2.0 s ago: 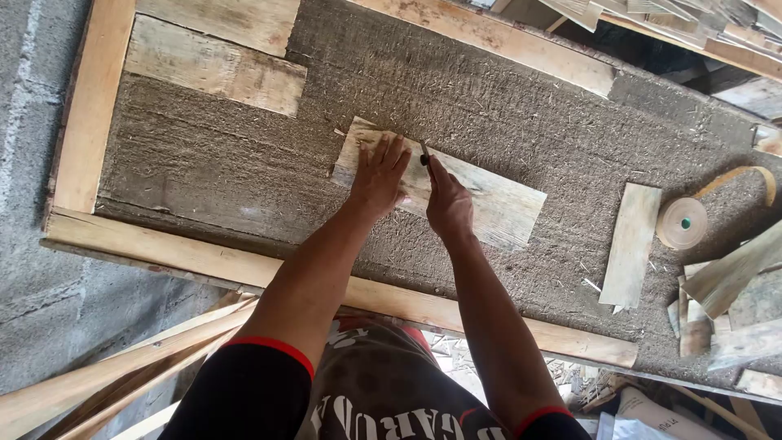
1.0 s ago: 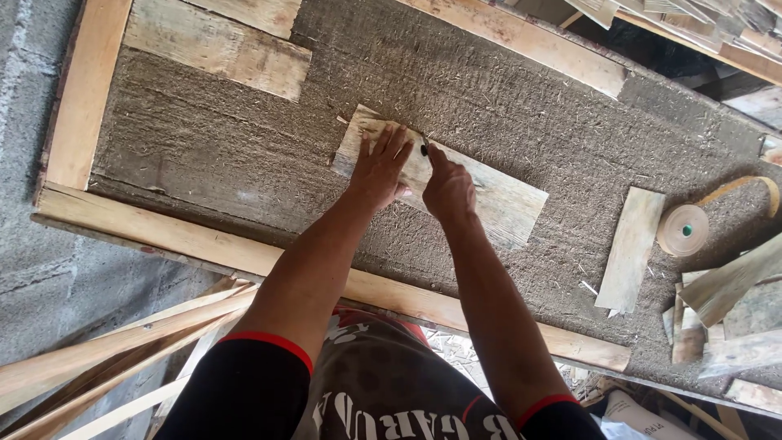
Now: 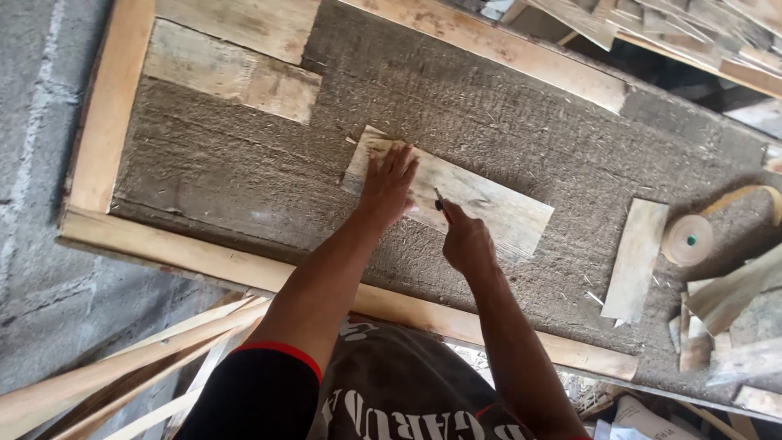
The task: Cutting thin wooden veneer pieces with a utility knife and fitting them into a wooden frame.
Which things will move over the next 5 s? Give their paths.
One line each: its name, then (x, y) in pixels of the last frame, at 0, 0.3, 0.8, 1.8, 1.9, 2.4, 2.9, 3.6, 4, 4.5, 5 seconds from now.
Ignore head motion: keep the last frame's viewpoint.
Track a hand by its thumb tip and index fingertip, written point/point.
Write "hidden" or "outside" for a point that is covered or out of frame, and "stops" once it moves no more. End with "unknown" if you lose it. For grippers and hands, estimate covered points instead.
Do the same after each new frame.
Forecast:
red utility knife: (447, 215) (448, 233) (448, 263) (451, 273) (451, 273) (461, 261) (432, 182) (430, 178) (429, 184) (428, 180) (429, 200)
left hand: (413, 203)/(416, 157) (415, 208)/(417, 159) (394, 197)/(436, 173) (398, 205)/(382, 166) (403, 204)/(386, 164) (415, 201)/(415, 155) (402, 208)/(414, 156) (404, 209)/(411, 155) (406, 212)/(408, 156) (405, 209)/(412, 163) (404, 207)/(410, 163)
right hand: (452, 222)/(445, 199) (454, 244)/(447, 218) (454, 274)/(451, 264) (486, 243)/(530, 223) (463, 260)/(483, 242) (456, 260)/(458, 258) (435, 188)/(429, 168) (438, 186)/(428, 165) (437, 195)/(429, 172) (436, 191)/(430, 167) (433, 206)/(428, 186)

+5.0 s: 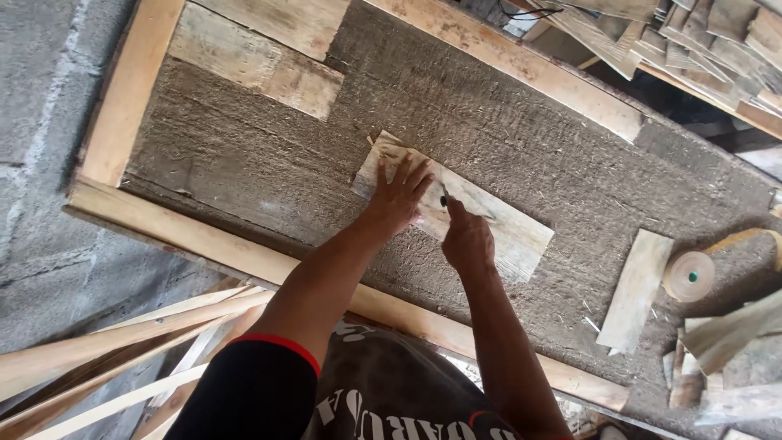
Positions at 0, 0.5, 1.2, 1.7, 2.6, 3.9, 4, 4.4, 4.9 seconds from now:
red utility knife: (451, 211) (459, 250) (453, 298) stops
wide stained veneer sheet: (452, 208) (452, 208) (461, 214) (457, 220) (436, 106) (438, 93) stops
left hand: (421, 216)/(432, 173) (422, 220)/(434, 178) (401, 221)/(378, 179) (363, 192)/(359, 168) (318, 63)/(319, 41) (335, 59)/(325, 32) (334, 60)/(326, 34) (334, 60)/(327, 37) (334, 63)/(327, 41)
right hand: (453, 219)/(449, 198) (460, 261)/(466, 245) (506, 273)/(536, 262) (534, 281)/(547, 277) (532, 166)/(539, 162) (533, 150)/(539, 147) (532, 151)/(538, 148) (528, 151)/(536, 146) (526, 149)/(534, 143)

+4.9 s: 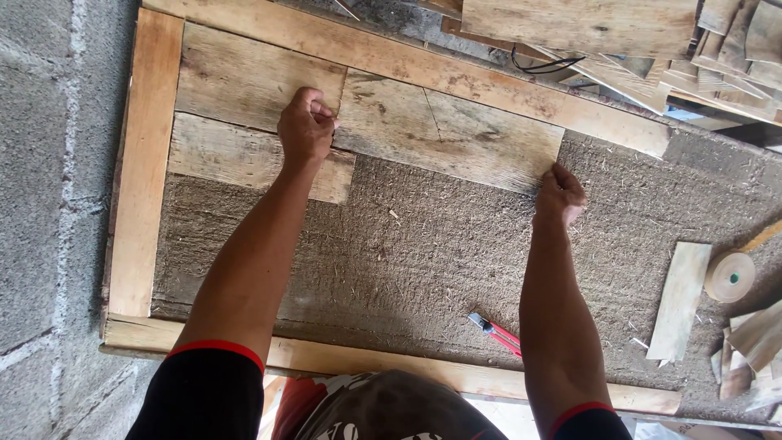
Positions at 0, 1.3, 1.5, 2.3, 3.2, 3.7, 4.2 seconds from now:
left hand: (335, 119)/(324, 98) (339, 138)/(335, 113) (338, 136)/(337, 114) (330, 133)/(339, 116) (261, 110)/(212, 91) (314, 142)/(331, 120) (319, 145)/(330, 123)

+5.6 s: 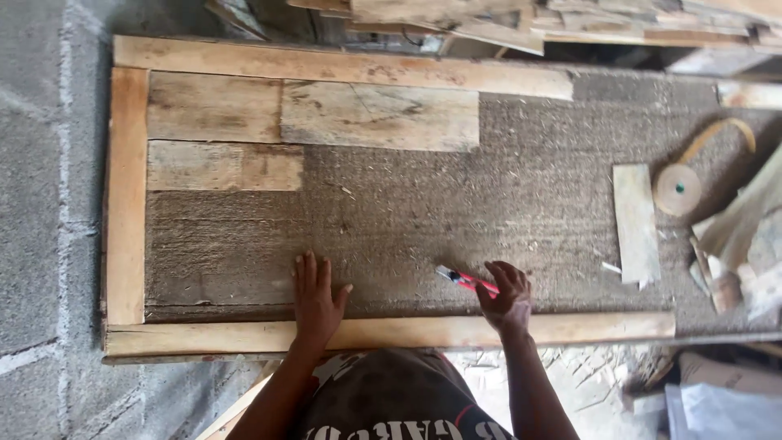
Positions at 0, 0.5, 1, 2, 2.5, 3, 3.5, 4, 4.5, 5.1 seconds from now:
red utility knife: (470, 282) (470, 282) (470, 282) (470, 282) (470, 282) (470, 282) (449, 267) (452, 247) (424, 217) (423, 217)
short pale veneer strip: (637, 224) (637, 224) (637, 224) (633, 234) (634, 233) (402, 239) (358, 217) (353, 212) stops
left hand: (349, 287)/(327, 258) (367, 301)/(346, 275) (367, 310)/(346, 281) (376, 323)/(352, 298) (393, 311)/(371, 283) (410, 259)/(438, 235) (379, 251)/(377, 196) (399, 232)/(400, 205) (406, 233)/(408, 203) (406, 229)/(409, 195)
right hand: (477, 285)/(487, 264) (507, 315)/(520, 297) (534, 355)/(544, 341) (621, 283)/(666, 275) (655, 276)/(656, 279) (467, 242)/(465, 238) (446, 278)/(454, 262) (452, 256)/(462, 250) (426, 219)/(424, 205) (426, 219)/(423, 204)

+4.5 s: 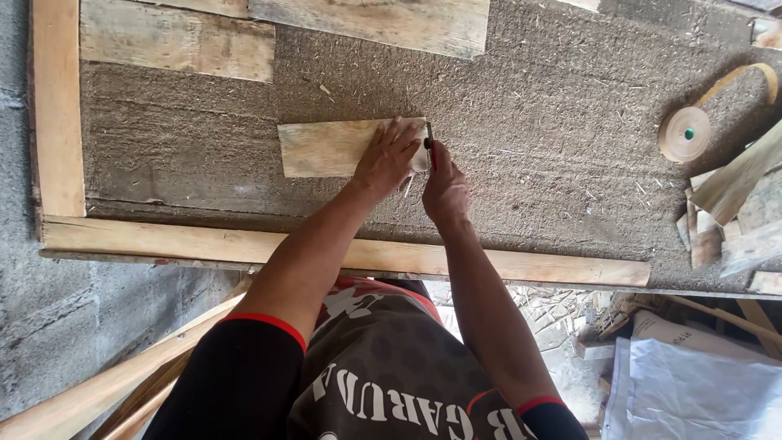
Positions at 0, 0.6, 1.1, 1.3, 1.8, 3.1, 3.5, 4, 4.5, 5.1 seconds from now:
red utility knife: (433, 156) (432, 158) (429, 158) (430, 158) (431, 166) (431, 154) (432, 166) (439, 167) (475, 177) (477, 164)
short pale veneer strip: (353, 148) (353, 148) (353, 148) (353, 148) (353, 148) (353, 148) (353, 148) (353, 148) (345, 157) (391, 179)
left hand: (410, 173)/(416, 138) (411, 168)/(418, 129) (409, 163)/(419, 127) (407, 166)/(419, 126) (408, 164)/(419, 123) (403, 163)/(420, 127) (396, 159)/(419, 127) (411, 164)/(418, 123) (388, 176)/(398, 137) (442, 222)/(453, 156)
right hand: (436, 159)/(435, 142) (435, 159)/(433, 141) (435, 162)/(430, 139) (436, 161)/(430, 139) (439, 165)/(431, 144) (440, 158)/(432, 138) (439, 180)/(427, 156) (449, 177)/(441, 157) (483, 191)/(481, 161) (470, 185)/(466, 189)

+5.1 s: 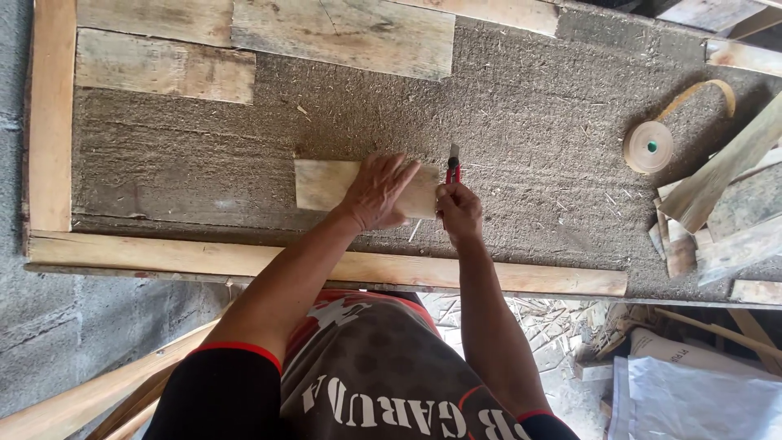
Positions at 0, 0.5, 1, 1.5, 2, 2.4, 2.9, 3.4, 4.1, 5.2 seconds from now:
red utility knife: (453, 176) (502, 176) (467, 172) (472, 162) (469, 170) (471, 184) (472, 168) (458, 149) (464, 174) (464, 165)
short pale veneer strip: (367, 188) (367, 199) (374, 206) (371, 211) (365, 212) (369, 180) (391, 148) stops
left hand: (413, 224)/(416, 159) (398, 189)/(412, 157) (413, 232)/(425, 164) (417, 239)/(418, 166) (407, 237)/(414, 169) (401, 207)/(415, 144) (422, 155)/(448, 120) (414, 160)/(443, 138) stops
right hand: (439, 190)/(437, 194) (484, 183)/(480, 185) (456, 190)/(452, 193) (459, 175)/(455, 177) (455, 185)/(451, 184) (468, 196)/(478, 170) (475, 175)/(475, 157) (463, 155)/(462, 136) (474, 185)/(461, 160) (476, 174)/(462, 153)

